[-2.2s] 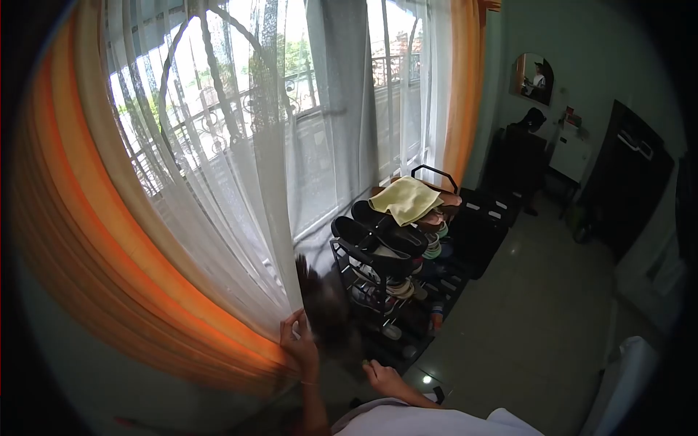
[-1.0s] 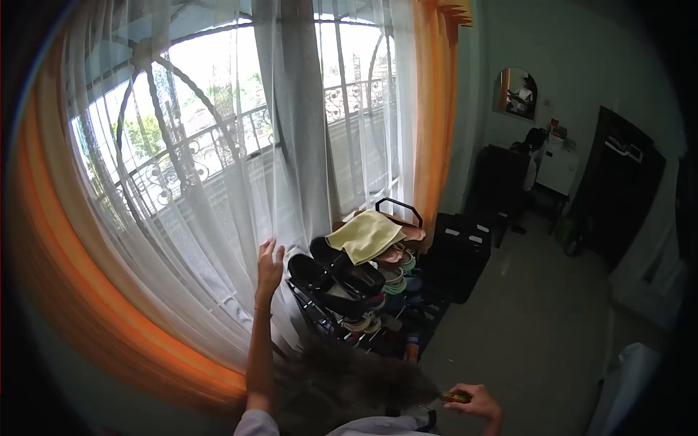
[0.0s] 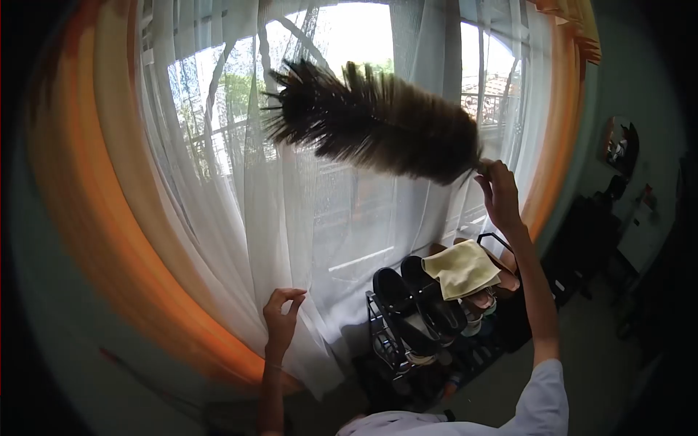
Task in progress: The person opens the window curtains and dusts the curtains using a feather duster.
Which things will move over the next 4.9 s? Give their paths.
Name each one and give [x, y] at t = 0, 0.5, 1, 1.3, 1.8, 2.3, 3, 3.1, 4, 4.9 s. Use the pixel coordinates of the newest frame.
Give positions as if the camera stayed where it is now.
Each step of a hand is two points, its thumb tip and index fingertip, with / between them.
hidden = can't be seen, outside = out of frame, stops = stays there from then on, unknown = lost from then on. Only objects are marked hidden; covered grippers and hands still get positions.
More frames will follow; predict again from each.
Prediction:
brown feather duster: [382, 124] [390, 245] [369, 259] [326, 304] [327, 311] [353, 285] [467, 192] [481, 174] [435, 98] [500, 125]
white sheer curtain: [256, 196] [255, 183] [243, 191] [234, 196] [234, 199] [234, 193] [243, 178] [243, 177] [287, 161] [287, 161]
left hand: [303, 297]/[301, 293] [287, 284]/[286, 281] [288, 291]/[287, 277] [283, 301]/[282, 281] [280, 306]/[276, 286] [279, 307]/[274, 286] [282, 302]/[278, 283] [283, 303]/[279, 283] [411, 296]/[386, 276] unknown
right hand: [478, 178]/[483, 165] [452, 201]/[442, 196] [393, 216]/[378, 216] [348, 257]/[339, 255] [325, 278]/[330, 273] [356, 247]/[359, 244] [513, 139]/[504, 137] [534, 128]/[526, 122] [467, 186]/[474, 164] [484, 188]/[488, 177]

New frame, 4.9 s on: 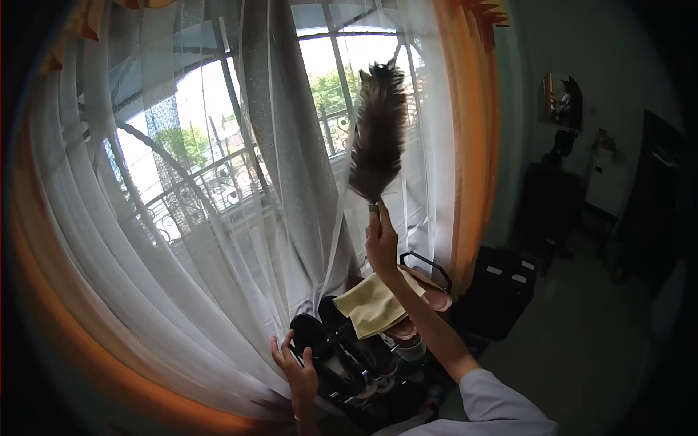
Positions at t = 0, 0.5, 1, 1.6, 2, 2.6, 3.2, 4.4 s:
brown feather duster: [378, 136] [386, 188] [442, 211] [518, 235] [522, 210] [478, 195] [475, 195] [425, 220]
white sheer curtain: [409, 163] [409, 163] [409, 163] [409, 163] [409, 163] [409, 163] [393, 152] [394, 158]
right hand: [374, 215]/[380, 199] [428, 259]/[424, 247] [471, 280]/[460, 275] [547, 298]/[534, 291] [550, 274]/[540, 268] [529, 246]/[521, 241] [523, 244]/[516, 242] [476, 221]/[462, 215]

